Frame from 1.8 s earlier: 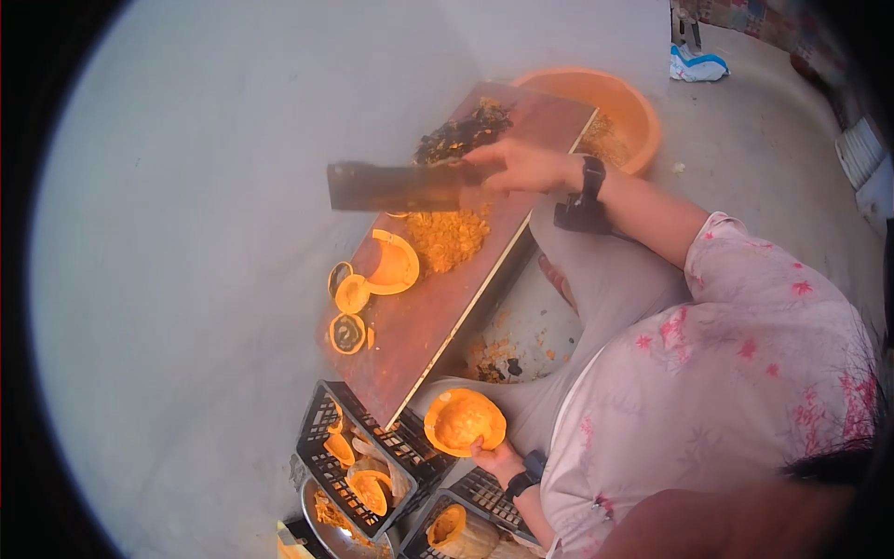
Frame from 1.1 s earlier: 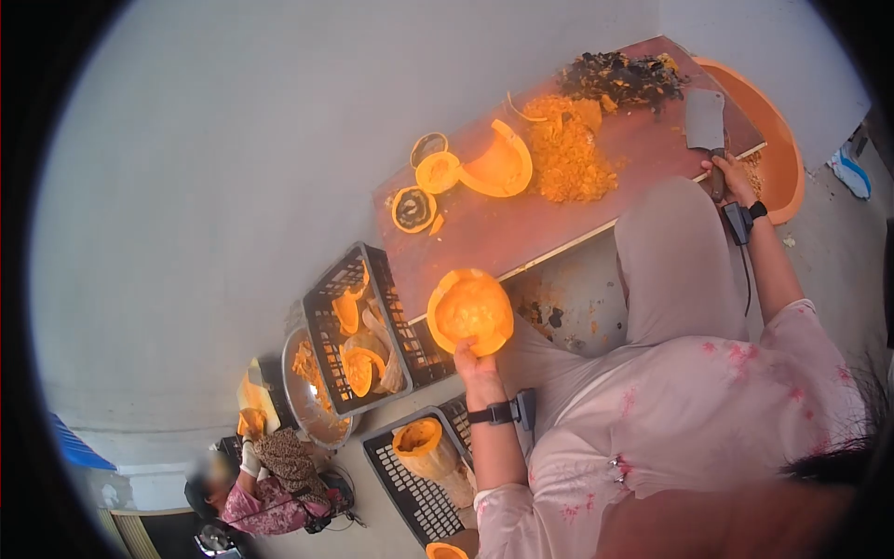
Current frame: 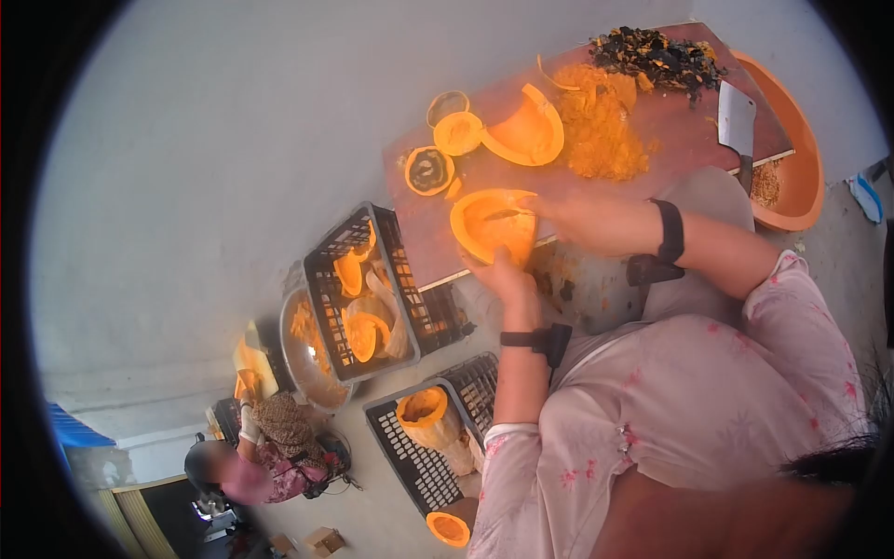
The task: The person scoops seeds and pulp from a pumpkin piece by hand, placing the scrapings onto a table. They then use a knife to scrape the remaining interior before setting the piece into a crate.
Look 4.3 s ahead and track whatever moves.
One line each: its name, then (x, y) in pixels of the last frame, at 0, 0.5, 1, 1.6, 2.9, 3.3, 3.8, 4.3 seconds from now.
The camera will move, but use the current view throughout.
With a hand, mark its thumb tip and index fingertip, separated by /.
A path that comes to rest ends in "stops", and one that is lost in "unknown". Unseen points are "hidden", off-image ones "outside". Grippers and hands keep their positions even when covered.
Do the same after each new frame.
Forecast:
left hand: (503, 246)/(461, 235) (507, 243)/(467, 228) (504, 244)/(466, 225) (506, 245)/(467, 228) (506, 243)/(471, 226) (513, 239)/(476, 226) (514, 240)/(479, 230) (508, 246)/(479, 233)
right hand: (564, 226)/(533, 206) (527, 222)/(518, 210) (537, 232)/(534, 227) (535, 229)/(533, 229) (522, 229)/(516, 221) (525, 246)/(518, 244) (513, 236)/(509, 232) (525, 245)/(519, 242)

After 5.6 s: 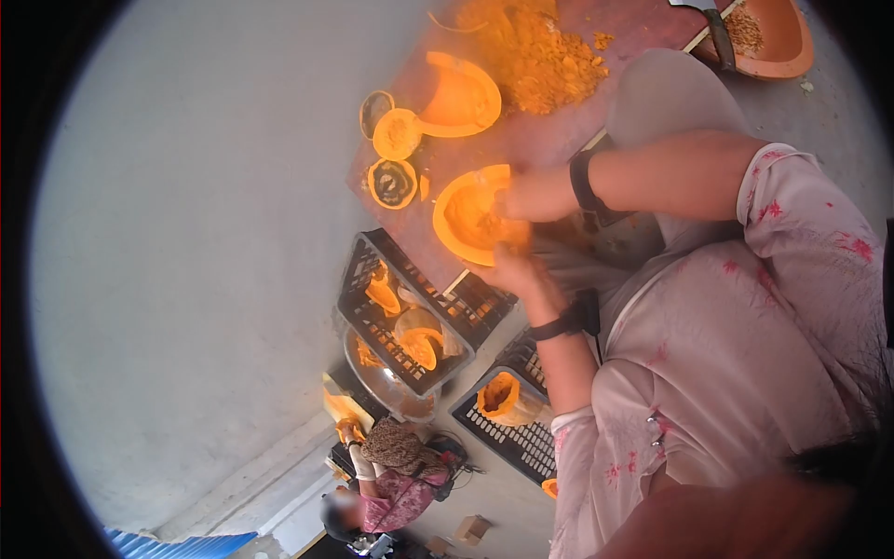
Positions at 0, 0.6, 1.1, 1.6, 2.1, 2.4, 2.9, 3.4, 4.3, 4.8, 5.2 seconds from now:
peeled pumpkin half: (475, 215) (468, 219) (458, 215) (463, 208) stops
metal spoon: hidden hidden hidden hidden hidden hidden hidden hidden (513, 210) (509, 192) (512, 205)
left hand: (495, 238)/(460, 235) (487, 244)/(451, 240) (487, 238)/(442, 247) (493, 231)/(445, 244) (498, 226)/(447, 244) (492, 218)/(445, 247) (495, 228)/(446, 244) (499, 222)/(448, 241) (495, 221)/(446, 241) (490, 225)/(444, 243) (488, 226)/(445, 245)
right hand: (516, 215)/(510, 211) (534, 225)/(532, 227) (501, 230)/(506, 227) (514, 220)/(508, 210) (512, 203)/(514, 200) (516, 220)/(514, 224) (522, 206)/(519, 205) (520, 223)/(517, 226) (519, 210)/(526, 216) (531, 197)/(526, 191) (521, 215)/(519, 214)

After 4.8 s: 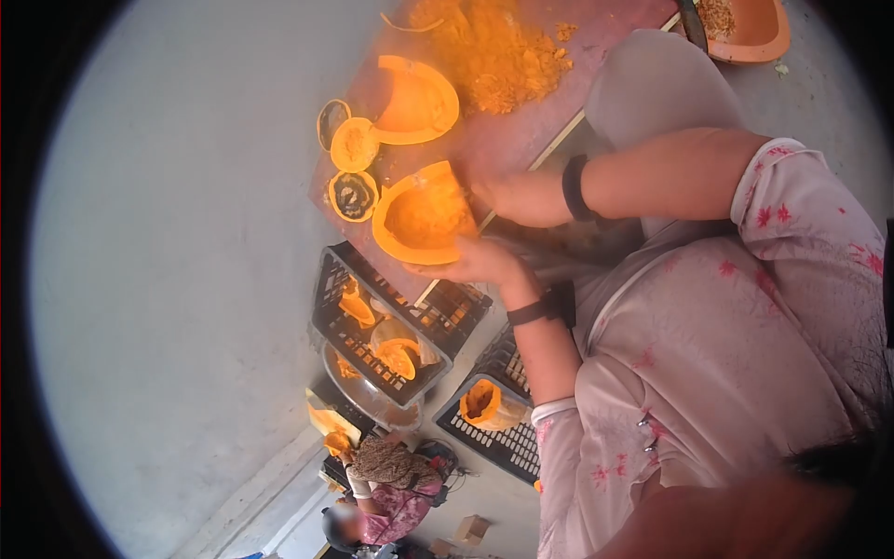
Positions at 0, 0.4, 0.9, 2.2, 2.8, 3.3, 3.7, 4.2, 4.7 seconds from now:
left hand: (454, 236)/(407, 258) (451, 237)/(409, 260) (455, 237)/(410, 260) (458, 244)/(418, 262) (458, 246)/(410, 263) (453, 247)/(409, 256) (452, 248)/(410, 257) (436, 252)/(408, 257) (434, 252)/(403, 257)
right hand: (495, 203)/(490, 196) (485, 223)/(484, 221) (484, 223)/(485, 220) (487, 237)/(487, 239) (474, 241)/(483, 239) (463, 228)/(453, 223) (465, 235)/(464, 230) (482, 237)/(474, 232) (470, 232)/(470, 230)

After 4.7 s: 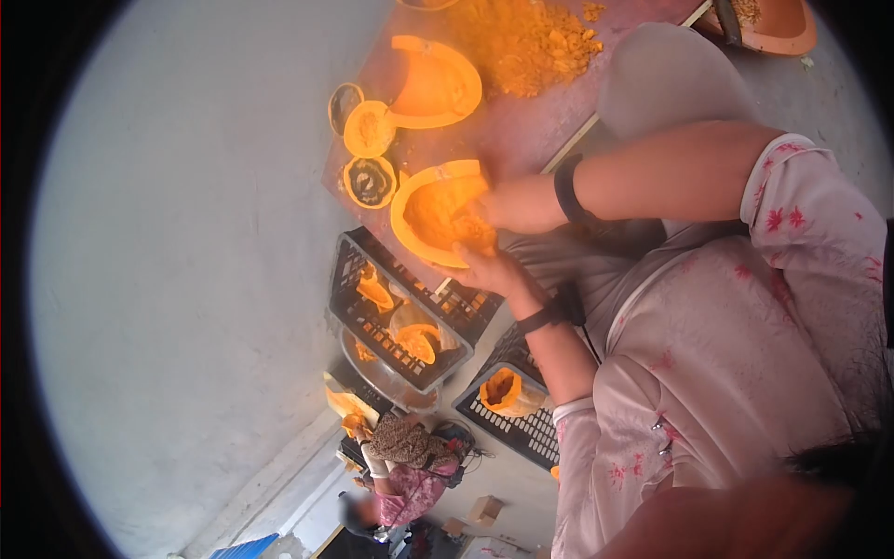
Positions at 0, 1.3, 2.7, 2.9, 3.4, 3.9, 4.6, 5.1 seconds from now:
left hand: (458, 243)/(425, 248) (459, 251)/(424, 252) (453, 248)/(412, 277) stops
right hand: (496, 223)/(495, 219) (510, 208)/(494, 198) (508, 216)/(505, 218) (498, 215)/(487, 208) (484, 217)/(491, 215) (521, 235)/(502, 225) (507, 229)/(507, 223) (504, 222)/(495, 221)

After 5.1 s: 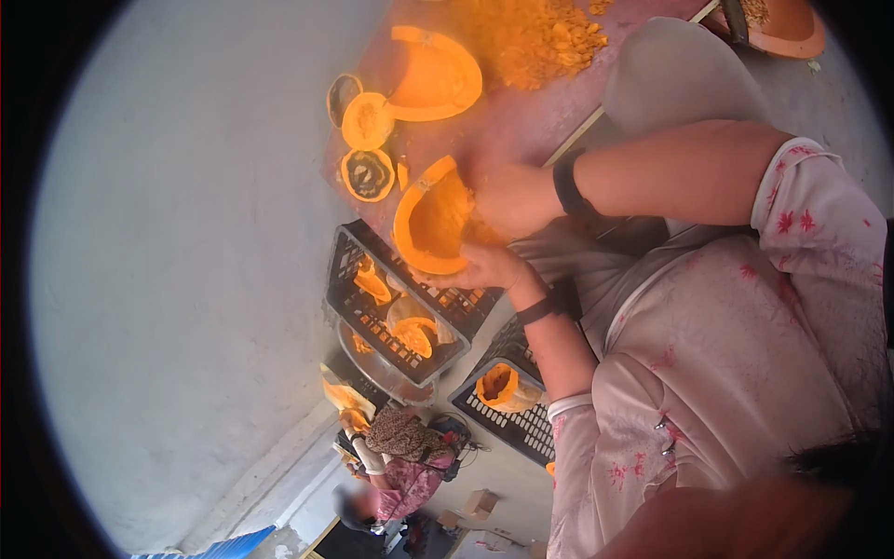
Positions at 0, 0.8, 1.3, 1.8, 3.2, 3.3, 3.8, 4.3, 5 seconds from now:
metal spoon: hidden (484, 200) (471, 212) (476, 215) (470, 192) (465, 197) (479, 172) (459, 191) (453, 191)
small clump of pumpkin pulp: (474, 223) (475, 224) (465, 170) stops
right hand: (502, 218)/(494, 216) (496, 200)/(495, 190) (501, 207)/(499, 203) (502, 212)/(496, 210) (496, 192)/(495, 190) (494, 201)/(494, 197) (504, 178)/(503, 173) (493, 194)/(491, 184) (485, 192)/(487, 189)

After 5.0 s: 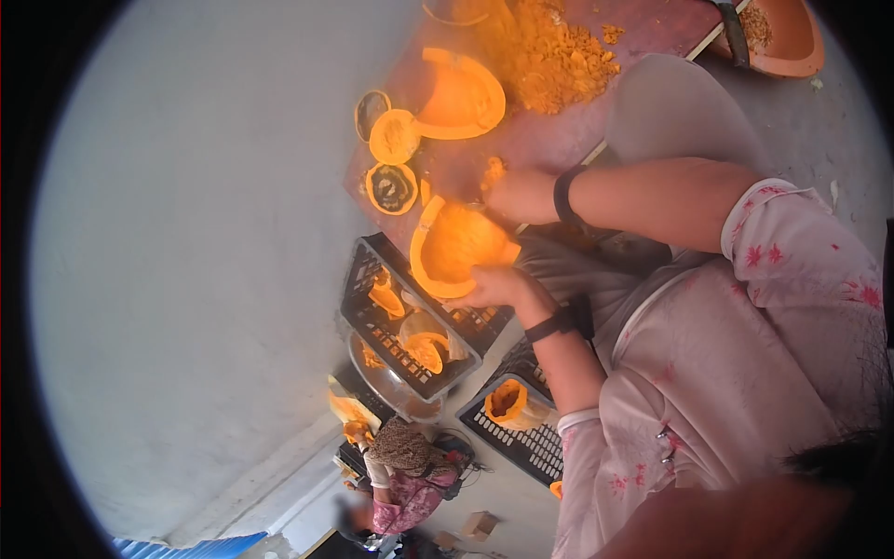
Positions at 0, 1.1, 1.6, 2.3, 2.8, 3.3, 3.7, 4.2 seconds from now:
metal spoon: (475, 207) (483, 213) (491, 213) (490, 218) hidden hidden hidden hidden
left hand: (474, 267)/(435, 288) (466, 278)/(443, 288) (473, 266)/(431, 294) (470, 258)/(442, 260) (470, 255)/(439, 236) (481, 243)/(454, 227) (485, 250)/(458, 230) (485, 236)/(465, 226)
right hand: (505, 209)/(506, 207) (507, 219)/(507, 214) (520, 218)/(515, 216) (511, 230)/(505, 223) (518, 218)/(519, 211) (514, 216)/(514, 212) (516, 223)/(516, 223) (520, 221)/(516, 221)

